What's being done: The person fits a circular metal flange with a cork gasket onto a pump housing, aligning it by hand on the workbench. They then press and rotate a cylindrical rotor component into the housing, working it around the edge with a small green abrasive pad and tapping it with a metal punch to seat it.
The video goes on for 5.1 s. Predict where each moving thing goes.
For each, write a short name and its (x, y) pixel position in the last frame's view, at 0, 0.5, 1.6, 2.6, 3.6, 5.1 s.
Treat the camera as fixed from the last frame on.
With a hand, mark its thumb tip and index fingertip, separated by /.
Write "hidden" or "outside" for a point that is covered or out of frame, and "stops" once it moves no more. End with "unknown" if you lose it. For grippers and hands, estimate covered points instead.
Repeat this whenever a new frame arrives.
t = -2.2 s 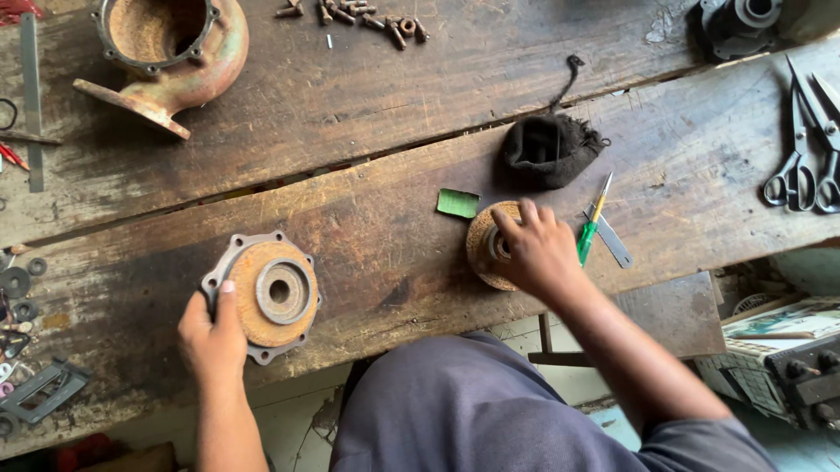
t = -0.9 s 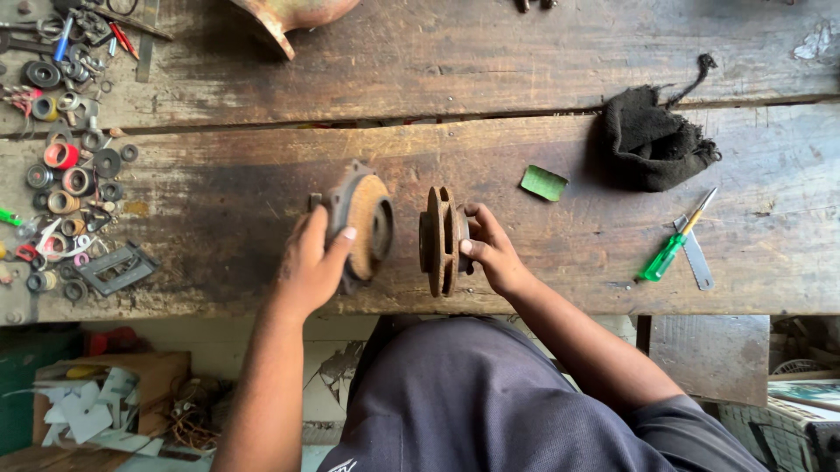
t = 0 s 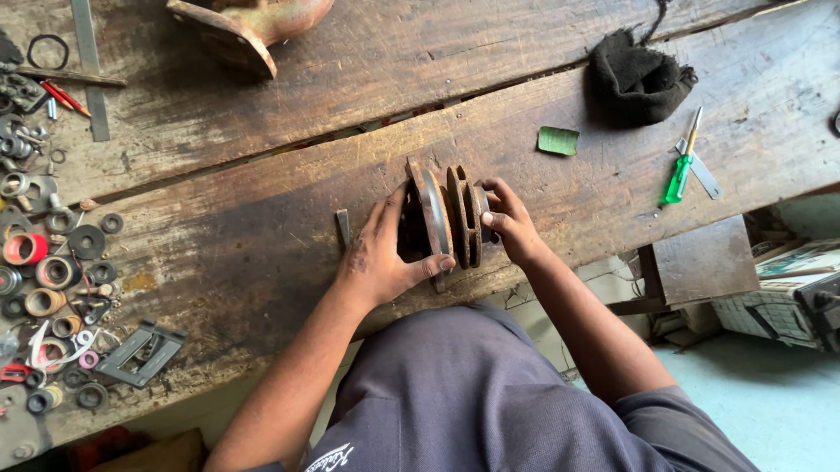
round metal flange with bolt holes: (428, 223) (425, 224) (417, 226) (406, 232) (367, 236) (367, 234)
rusty round pump impeller: (465, 218) (462, 217) (456, 221) (443, 222) (399, 230) (401, 239)
left hand: (452, 267)/(400, 181) (448, 272)/(396, 184) (438, 272)/(385, 187) (417, 283)/(378, 220) (358, 251)/(358, 248) (331, 232)/(335, 241)
right hand: (487, 218)/(479, 189) (483, 217)/(470, 185) (476, 227)/(469, 188) (457, 229)/(460, 186) (429, 262)/(417, 180) (430, 190)/(416, 190)

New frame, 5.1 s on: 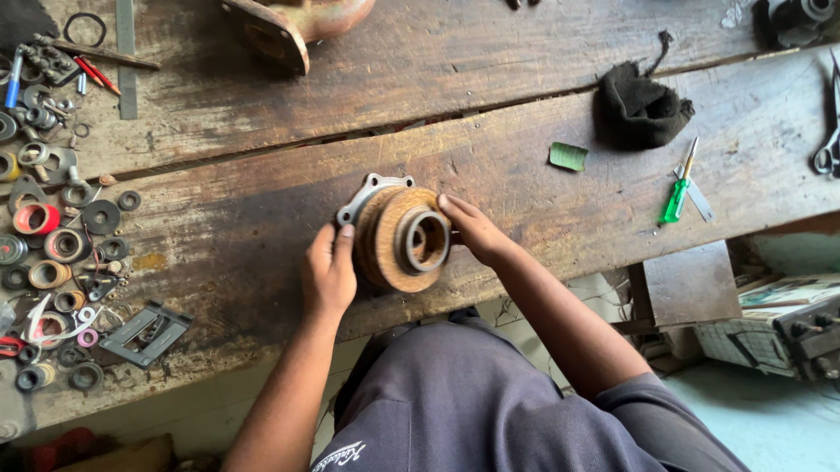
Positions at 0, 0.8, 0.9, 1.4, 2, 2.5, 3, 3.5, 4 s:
round metal flange with bolt holes: (378, 233) (441, 229) (445, 234) (441, 242) (448, 244) stops
rusty round pump impeller: (412, 240) (451, 225) (452, 229) (447, 241) (454, 242) stops
left hand: (345, 227)/(347, 238) (386, 206)/(398, 214) (391, 211)/(402, 218) (389, 224)/(401, 227) (397, 223)/(408, 227) (401, 221)/(412, 225) stops
right hand: (443, 195)/(427, 196) (501, 201)/(489, 195) (502, 208)/(491, 201) (495, 219)/(488, 208) (492, 233)/(503, 192) (476, 274)/(425, 227) (484, 277)/(434, 227) (487, 284)/(435, 227) (447, 276)/(448, 207)

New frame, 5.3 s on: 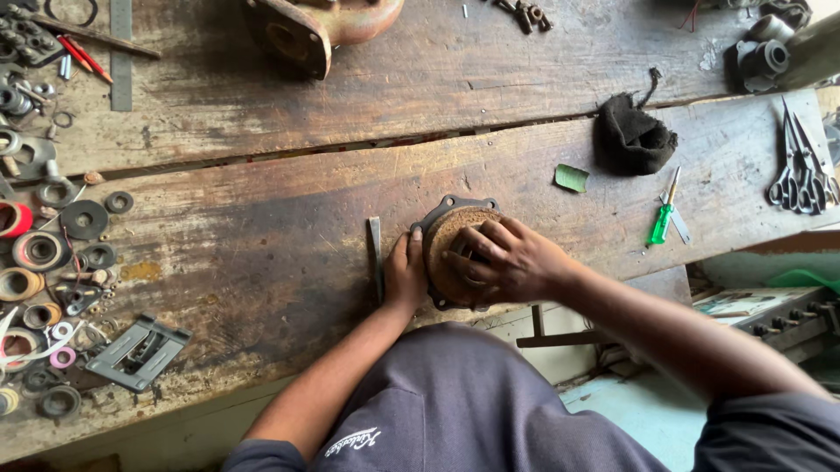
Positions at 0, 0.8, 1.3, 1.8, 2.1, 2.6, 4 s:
right hand: (473, 307)/(446, 253) (492, 288)/(448, 250) (481, 292)/(471, 224) (471, 288)/(493, 226) (487, 293)/(454, 233) (493, 295)/(457, 240) (467, 265)/(489, 214)

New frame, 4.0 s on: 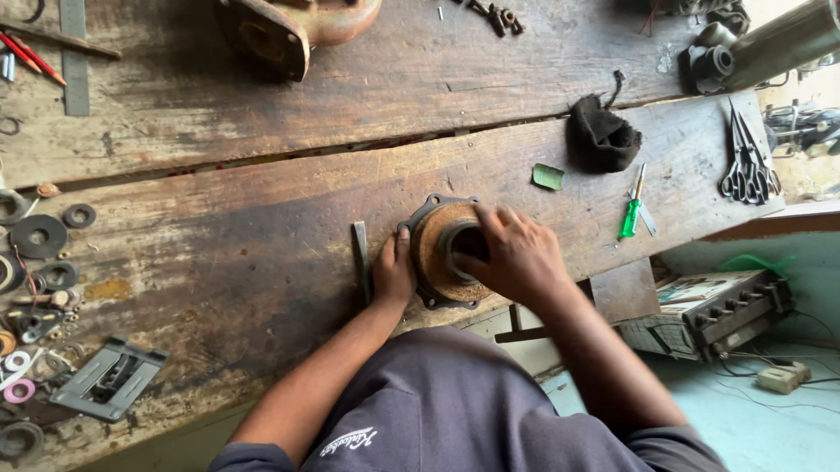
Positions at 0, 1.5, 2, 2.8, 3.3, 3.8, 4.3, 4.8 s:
round metal flange with bolt holes: (445, 252) (443, 253) (443, 252) (444, 253) (440, 251) (439, 251) (438, 250) (425, 247)
left hand: (403, 230)/(411, 234) (402, 231)/(411, 238) (401, 231)/(410, 235) (403, 229)/(408, 234) (400, 228)/(407, 233) (399, 227)/(408, 233) (397, 224)/(404, 229) (384, 218)/(396, 217)
right hand: (453, 266)/(473, 215) (467, 287)/(452, 229) (460, 286)/(452, 225) (468, 291)/(453, 220) (449, 278)/(480, 223) (452, 289)/(449, 225) (439, 282)/(440, 229) (451, 278)/(433, 236)

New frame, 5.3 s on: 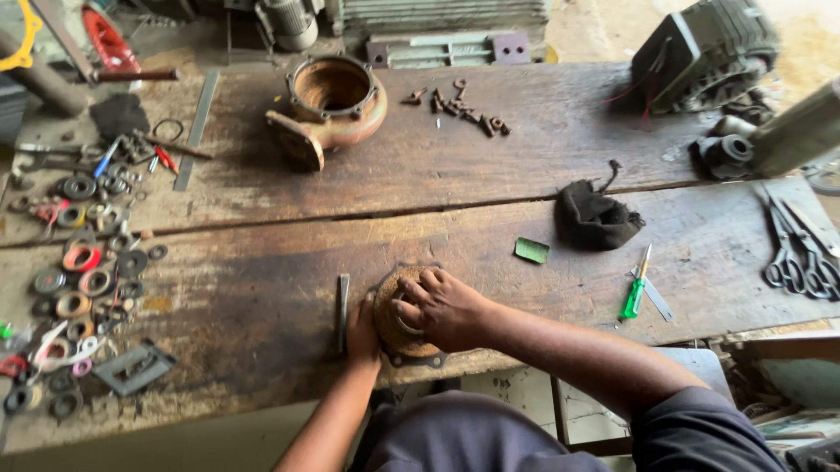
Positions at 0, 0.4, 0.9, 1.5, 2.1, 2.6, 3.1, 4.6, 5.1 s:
round metal flange with bolt holes: (408, 316) (412, 313) (422, 318) (421, 317) (418, 318) (416, 321) (414, 323) (401, 342) (369, 344)
rusty round pump impeller: (411, 312) (416, 312) (421, 319) (421, 319) (419, 317) (419, 320) (418, 323) (610, 215) (654, 279)
left hand: (367, 292)/(382, 288) (364, 296)/(380, 296) (370, 318)/(384, 305) (368, 316)/(382, 305) (367, 316)/(380, 308) (367, 315)/(378, 308) (365, 320)/(370, 308) (347, 343)/(352, 342) (321, 336)/(334, 332)
right hand: (426, 333)/(397, 297) (418, 339)/(396, 299) (432, 343)/(399, 307) (427, 331)/(396, 297) (422, 347)/(413, 286) (407, 348)/(417, 290) (429, 352)/(403, 315) (604, 233)/(624, 191) (646, 268)/(651, 249)

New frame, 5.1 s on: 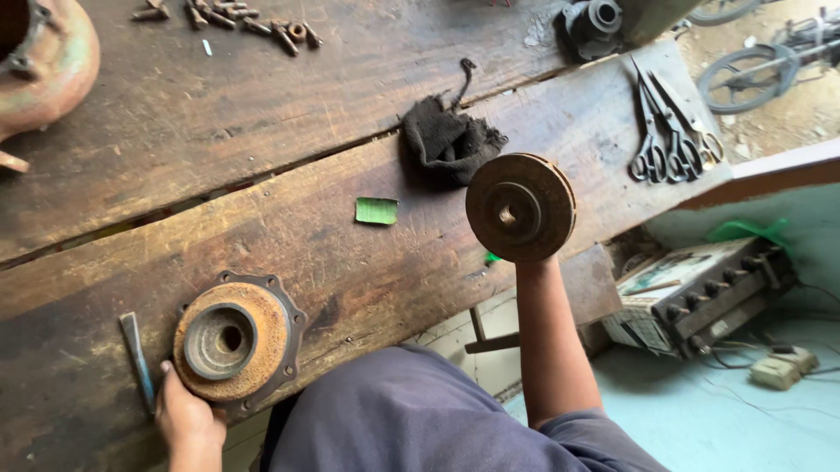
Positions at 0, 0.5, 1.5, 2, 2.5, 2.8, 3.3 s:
round metal flange with bolt holes: (236, 344) (246, 329) (258, 327) (292, 344) (291, 335) (296, 332) (280, 327)
rusty round pump impeller: (520, 207) (376, 120) (365, 110) hidden hidden hidden hidden
small green abrasive pad: (377, 210) (377, 210) (389, 230) (372, 370) (352, 399) (367, 420) (371, 400)
left hand: (163, 362)/(186, 344) (176, 345)/(199, 340) (277, 361)/(258, 263) (328, 370)/(300, 308) (314, 330)/(292, 278) (312, 317)/(278, 274) (299, 307)/(258, 271)
right hand: (513, 194)/(518, 166) (377, 125)/(392, 82) (401, 238)/(390, 222) (384, 372)/(388, 358) (360, 390)/(360, 375) (370, 407)/(367, 393) (372, 391)/(371, 379)

